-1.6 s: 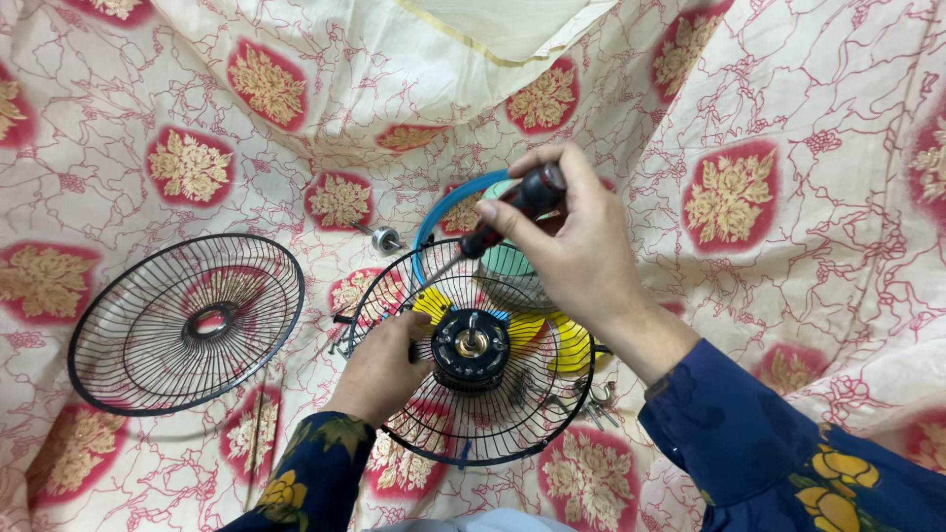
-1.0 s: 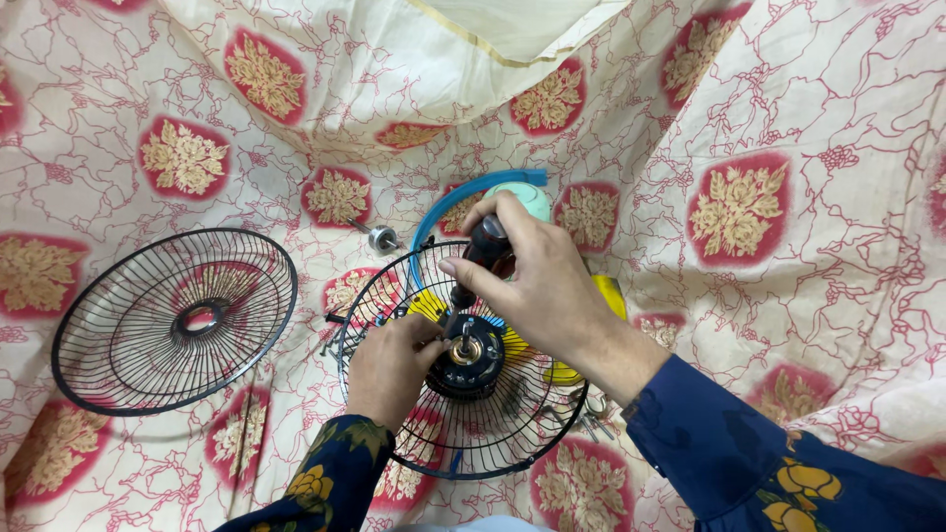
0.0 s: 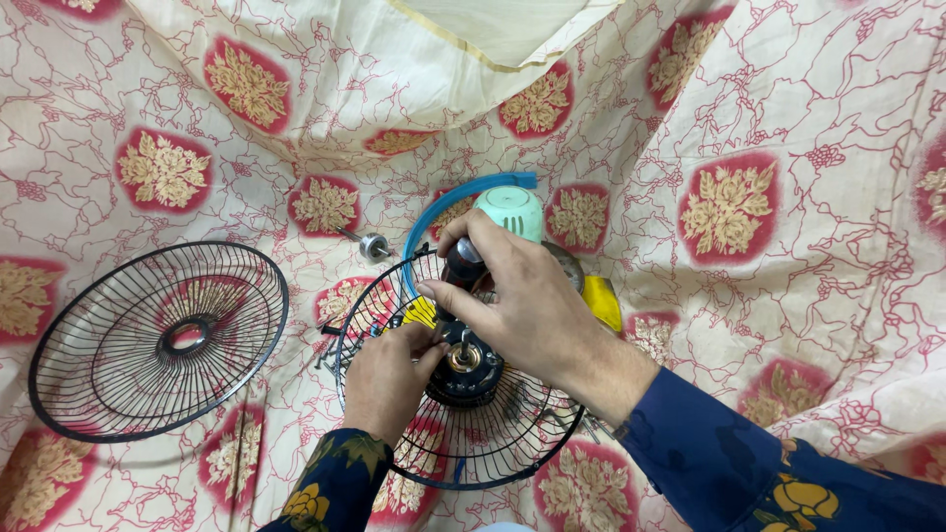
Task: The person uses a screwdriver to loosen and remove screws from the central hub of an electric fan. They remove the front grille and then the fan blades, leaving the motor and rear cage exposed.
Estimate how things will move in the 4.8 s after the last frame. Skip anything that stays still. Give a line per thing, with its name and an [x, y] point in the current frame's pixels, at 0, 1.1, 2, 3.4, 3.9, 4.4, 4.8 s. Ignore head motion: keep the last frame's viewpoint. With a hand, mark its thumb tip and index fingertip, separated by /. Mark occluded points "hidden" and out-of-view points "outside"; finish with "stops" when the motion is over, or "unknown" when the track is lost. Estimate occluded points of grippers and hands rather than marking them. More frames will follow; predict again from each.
screwdriver with black and red handle: [460, 281] [455, 277] [460, 270] [457, 264] [432, 265] [414, 273] [415, 263]
left hand: [443, 346]/[434, 342] [443, 347]/[438, 342] [442, 345]/[438, 336] [451, 349]/[430, 316] [456, 347]/[436, 318] stops
right hand: [426, 288]/[449, 243] [425, 272]/[443, 241] [425, 266]/[469, 246] [443, 263]/[454, 216] [400, 258]/[420, 223] [398, 282]/[377, 250] [373, 276]/[388, 246]

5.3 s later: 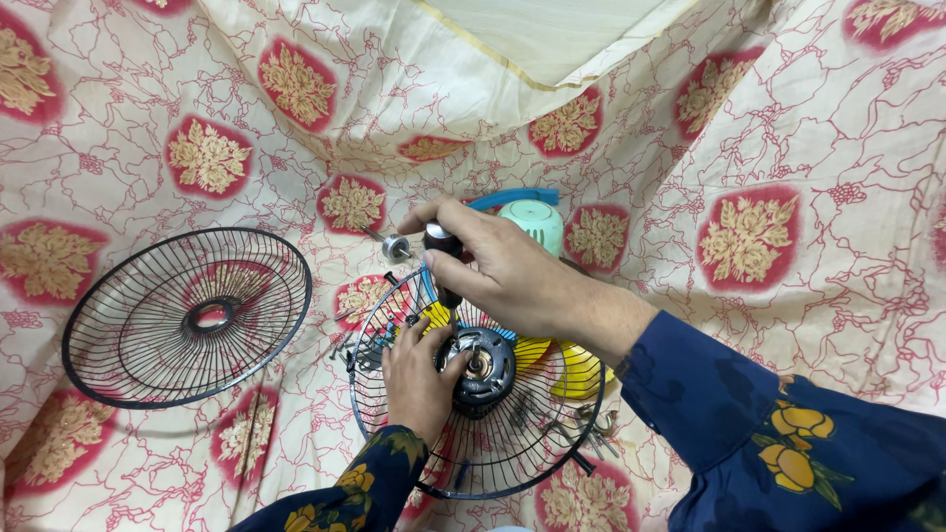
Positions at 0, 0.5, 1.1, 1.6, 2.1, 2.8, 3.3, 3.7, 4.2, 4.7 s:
screwdriver with black and red handle: [442, 260] [441, 262] [422, 259] [427, 264] [422, 264] [574, 305] [597, 328] [507, 254] [491, 274] [487, 283]
left hand: [467, 356]/[449, 331] [468, 356]/[448, 331] [458, 362]/[441, 333] [457, 361]/[434, 326] [455, 364]/[439, 334] [437, 368]/[424, 328] [378, 318]/[380, 317] [393, 354]/[413, 354] [373, 334]/[410, 341] [376, 334]/[412, 336]
right hand: [431, 262]/[411, 234] [400, 277]/[413, 244] [401, 278]/[392, 235] [398, 276]/[416, 240] [380, 280]/[400, 245] [545, 313]/[542, 302] [563, 234]/[562, 272] [493, 211]/[501, 202] [475, 244]/[489, 233] [478, 244]/[484, 241]

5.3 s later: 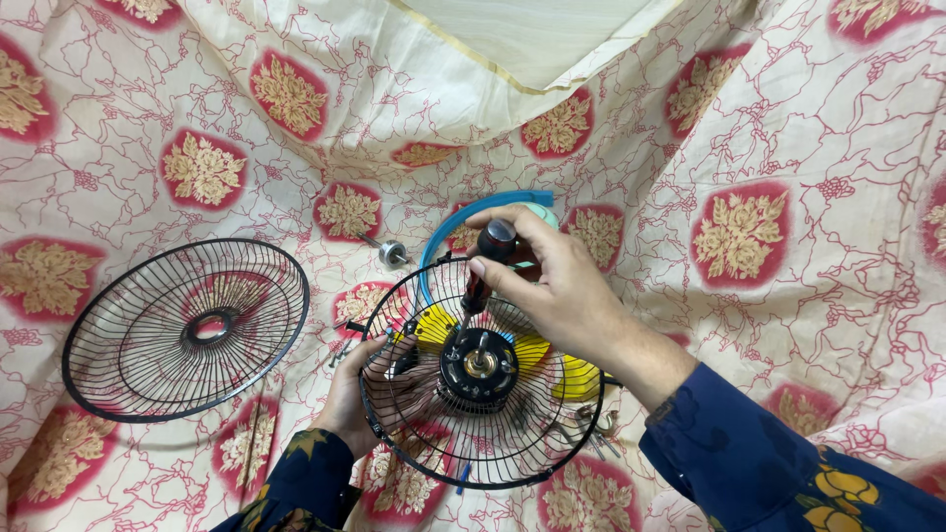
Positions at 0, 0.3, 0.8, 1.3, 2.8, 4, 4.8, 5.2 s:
screwdriver with black and red handle: [482, 281] [489, 277] [484, 280] [495, 283] [489, 278] [474, 270] [471, 264] [495, 268]
right hand: [480, 266]/[478, 230] [482, 264]/[485, 224] [458, 274]/[488, 246] [492, 258]/[492, 218] [488, 243]/[475, 215] [446, 263]/[445, 248] [449, 265]/[435, 247] [468, 233]/[484, 230]

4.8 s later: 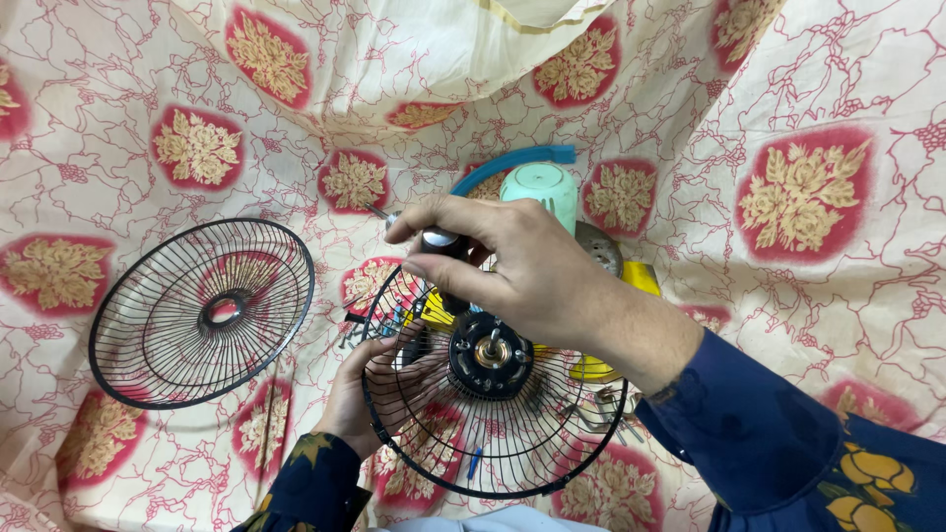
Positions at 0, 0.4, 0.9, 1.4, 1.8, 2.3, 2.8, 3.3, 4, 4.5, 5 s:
screwdriver with black and red handle: [448, 260] [479, 262] [469, 268] [467, 283] [477, 283] [481, 291] [478, 300] [488, 301] [484, 280] [480, 293] [488, 286]
right hand: [418, 265]/[406, 240] [442, 222]/[466, 215] [438, 236]/[448, 219] [452, 253]/[437, 229] [439, 247]/[458, 229] [493, 300]/[459, 267] [488, 306]/[477, 290] [484, 298]/[492, 277] [499, 285]/[471, 259] [464, 276]/[480, 260] [494, 297]/[465, 232]

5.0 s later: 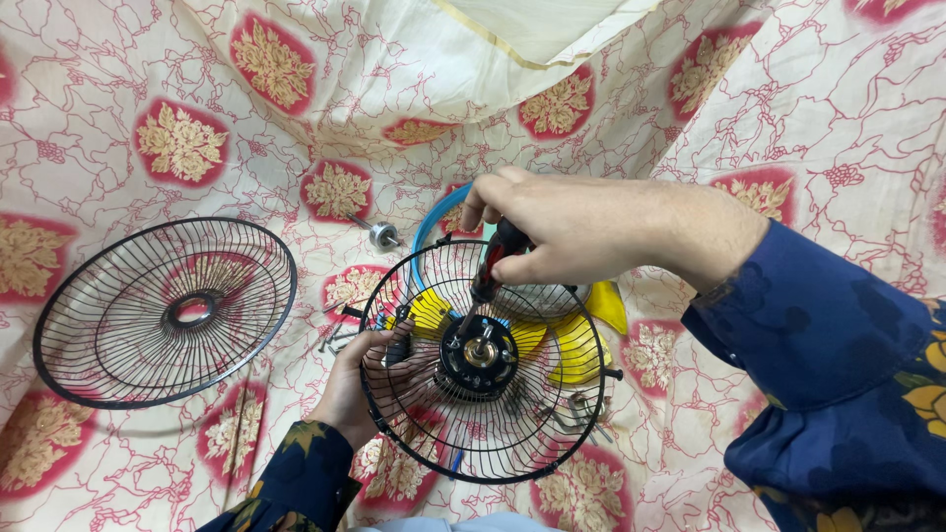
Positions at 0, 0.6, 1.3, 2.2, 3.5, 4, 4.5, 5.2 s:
right hand: [499, 278]/[473, 223] [481, 264]/[480, 247] [498, 264]/[471, 238] [497, 278]/[469, 230] [480, 254]/[480, 237] [494, 264]/[483, 208] [474, 245]/[497, 238] [478, 266]/[492, 232]

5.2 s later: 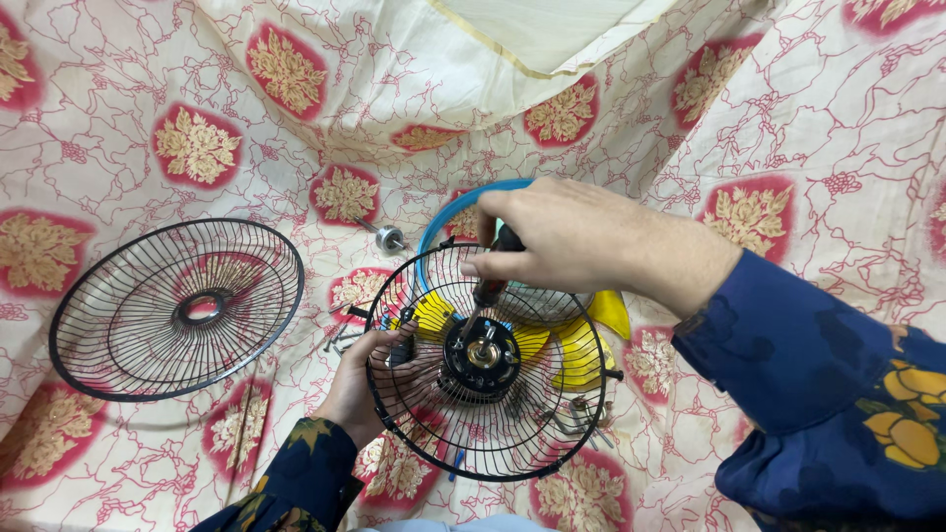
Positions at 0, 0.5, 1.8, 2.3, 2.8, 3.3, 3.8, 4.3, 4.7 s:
right hand: [482, 270]/[496, 238] [479, 244]/[499, 241] [492, 263]/[504, 243] [469, 252]/[484, 235] [490, 253]/[491, 241] [503, 268]/[483, 241] [501, 278]/[473, 236] [496, 273]/[475, 216] [486, 258]/[505, 239]

